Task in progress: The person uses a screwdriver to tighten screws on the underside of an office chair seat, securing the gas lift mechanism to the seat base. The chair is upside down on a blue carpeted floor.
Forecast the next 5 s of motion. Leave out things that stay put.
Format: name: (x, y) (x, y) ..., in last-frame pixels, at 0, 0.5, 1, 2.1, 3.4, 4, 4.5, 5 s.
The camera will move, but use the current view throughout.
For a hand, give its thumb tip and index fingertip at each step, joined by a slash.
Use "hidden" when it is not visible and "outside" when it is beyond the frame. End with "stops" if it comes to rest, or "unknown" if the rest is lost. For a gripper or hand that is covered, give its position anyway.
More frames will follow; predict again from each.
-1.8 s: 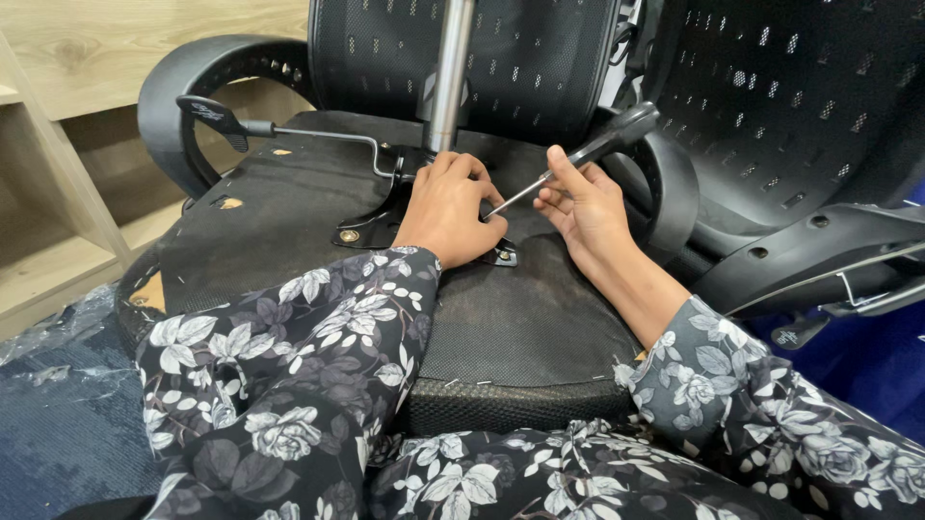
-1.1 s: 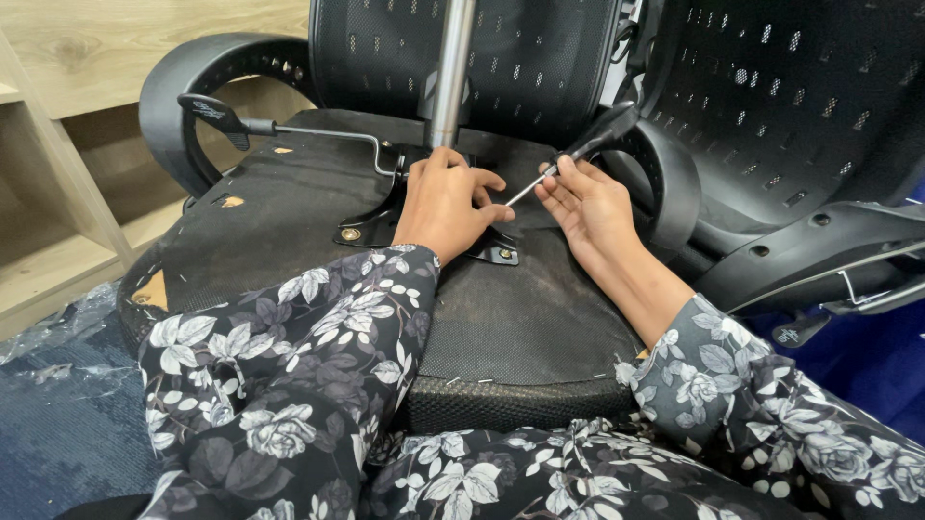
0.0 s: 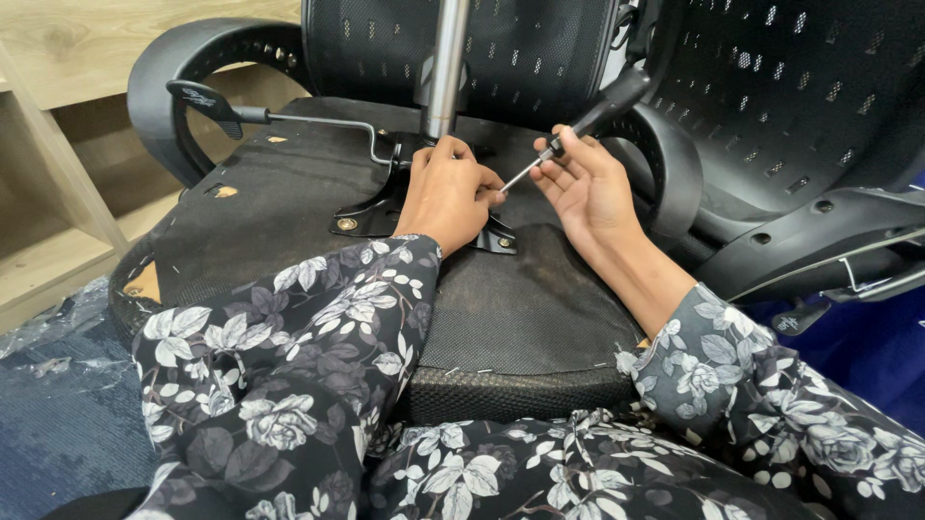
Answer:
black-handled screwdriver: (577, 131) (580, 124) (571, 124) (571, 127) (574, 122) (561, 136) (558, 134) (540, 134)
left hand: (496, 196)/(500, 189) (501, 193)/(503, 184) (497, 196)/(499, 183) (489, 198)/(496, 184) (491, 192)/(502, 181) (423, 134)/(375, 144) (443, 138)/(416, 159) (441, 138)/(421, 163)
right hand: (571, 132)/(560, 136) (557, 133)/(564, 147) (562, 134)/(546, 127) (548, 137)/(535, 126) (564, 127)/(544, 122) (562, 138)/(550, 144) (566, 133)/(550, 137) (546, 125)/(534, 140)

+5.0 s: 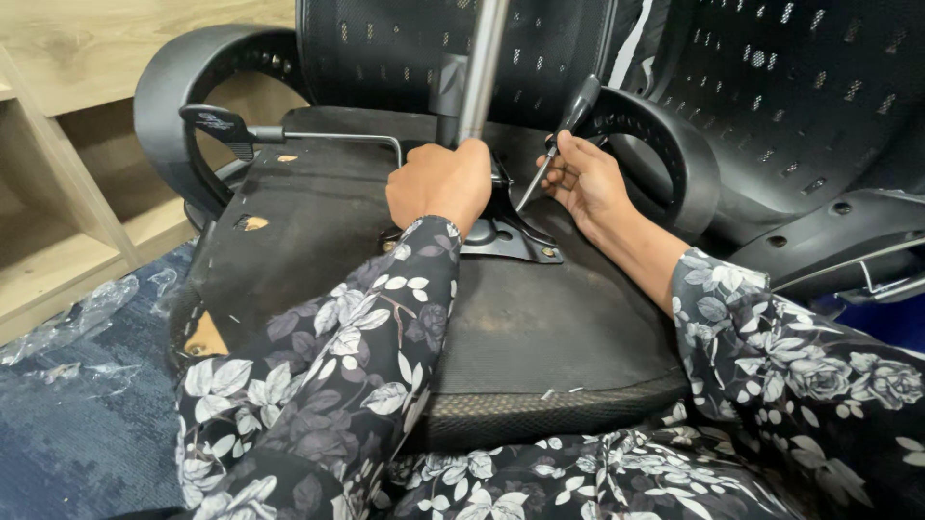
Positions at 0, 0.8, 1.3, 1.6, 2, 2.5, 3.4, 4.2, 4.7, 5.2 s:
black-handled screwdriver: (559, 142) (572, 137) (587, 137) (591, 126) (607, 127) (600, 117) (597, 112) (613, 139) stops
left hand: (462, 151)/(439, 175) (476, 131)/(475, 128) (513, 204)/(524, 133) (521, 199)/(533, 159) (528, 193)/(538, 189) (530, 198)/(533, 183) (537, 195)/(521, 193) (525, 186)/(520, 186) (536, 200)/(522, 197) (532, 197)/(523, 194)
right hand: (565, 133)/(553, 148) (585, 126)/(569, 132) (597, 135)/(581, 124) (592, 131)/(578, 123) (587, 129)/(589, 137) (598, 124)/(569, 109) (591, 128)/(568, 102) (583, 151)/(572, 139) (597, 141)/(570, 139) (603, 135)/(574, 133)

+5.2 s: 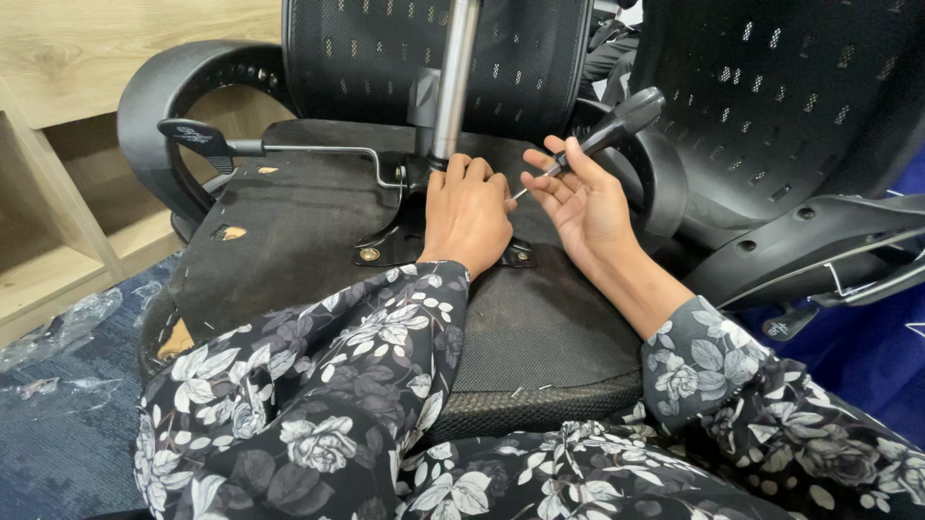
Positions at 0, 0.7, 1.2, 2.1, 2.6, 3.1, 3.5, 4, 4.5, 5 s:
black-handled screwdriver: (585, 147) (566, 124) (578, 139) (592, 158) (579, 148) (584, 147) (576, 147) (575, 154) (588, 167) (575, 156)
right hand: (574, 144)/(548, 142) (555, 147)/(534, 138) (547, 148)/(550, 157) (569, 148)/(561, 154) (569, 154)/(557, 144) (564, 145)/(564, 145) (568, 150)/(556, 151) (567, 157)/(556, 140) (555, 151)/(568, 161) (566, 161)/(560, 146)

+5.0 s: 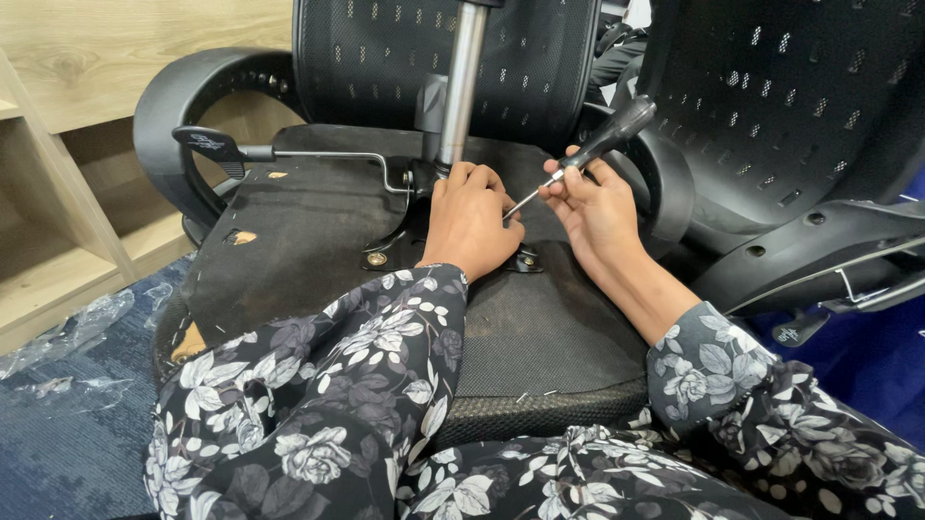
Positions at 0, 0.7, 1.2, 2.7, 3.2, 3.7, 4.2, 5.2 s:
black-handled screwdriver: (580, 160) (581, 155) (578, 142) (583, 147) (587, 151) (573, 145) (570, 134) (585, 140)
right hand: (570, 166)/(565, 151) (573, 160)/(564, 143) (571, 156)/(564, 152) (574, 160)/(552, 141) (560, 152)/(575, 163) (577, 157)/(558, 142) (568, 156)/(553, 138) (557, 153)/(559, 156)

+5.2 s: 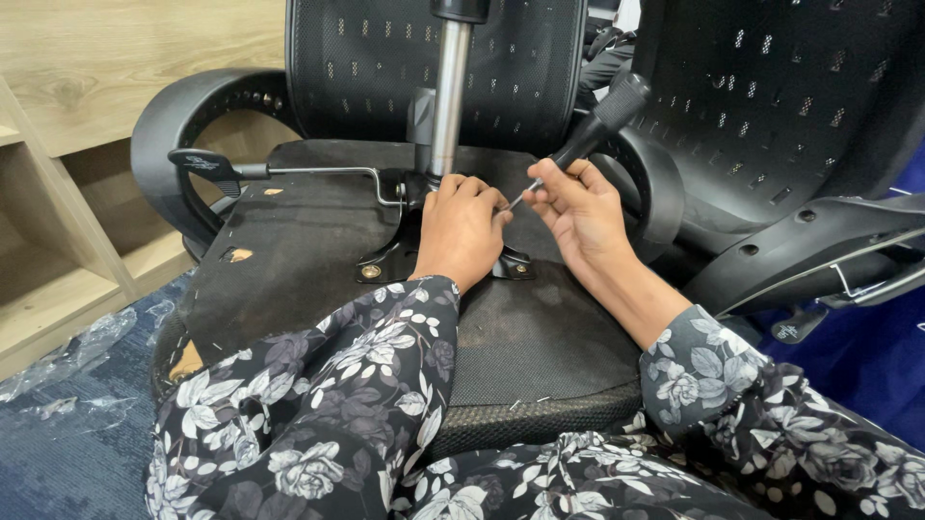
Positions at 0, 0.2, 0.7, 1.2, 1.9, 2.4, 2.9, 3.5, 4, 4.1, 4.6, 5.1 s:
black-handled screwdriver: (574, 147) (578, 150) (576, 152) (566, 148) (570, 151) (575, 152) (573, 152) (576, 152) (583, 176) (583, 165) (575, 154) (575, 154)
left hand: (508, 215)/(502, 210) (499, 218)/(500, 214) (505, 217)/(502, 216) (509, 218)/(501, 206) (510, 217)/(500, 197) (513, 215)/(502, 206) (514, 222)/(509, 212) (512, 212)/(509, 210) (518, 231)/(509, 214) (504, 217)/(508, 209) (515, 225)/(508, 208) (499, 218)/(511, 198)
right hand: (547, 161)/(549, 164) (559, 165)/(551, 152) (545, 159)/(557, 164) (558, 161)/(540, 146) (559, 166)/(543, 140) (546, 161)/(553, 154) (559, 160)/(558, 153) (560, 163)/(546, 139) (540, 169)/(555, 172) (546, 172)/(555, 155) (541, 165)/(554, 155) (558, 160)/(548, 147)

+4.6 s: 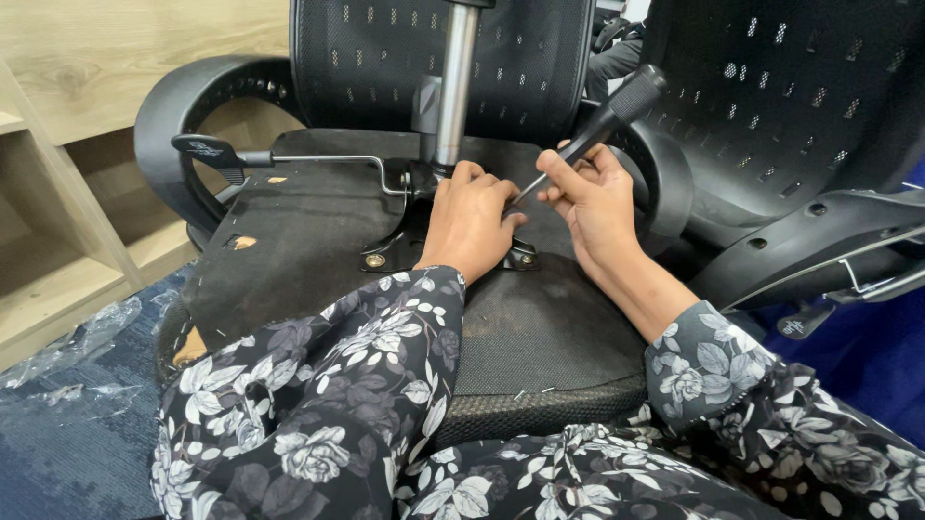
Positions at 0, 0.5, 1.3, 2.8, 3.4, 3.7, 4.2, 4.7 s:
black-handled screwdriver: (582, 143) (583, 143) (583, 145) (578, 128) (588, 157) (584, 138) (577, 125) (589, 142)
left hand: (520, 216)/(514, 199) (504, 209)/(517, 188) (521, 210)/(512, 205) (510, 204)/(508, 192) (514, 212)/(511, 202) (501, 208)/(511, 203) (507, 203)/(512, 193) (517, 204)/(514, 191)
right hand: (548, 154)/(561, 144) (566, 150)/(555, 136) (546, 155)/(552, 150) (558, 151)/(555, 138) (543, 153)/(544, 157) (556, 155)/(541, 135) (553, 153)/(547, 137) (544, 153)/(545, 155)

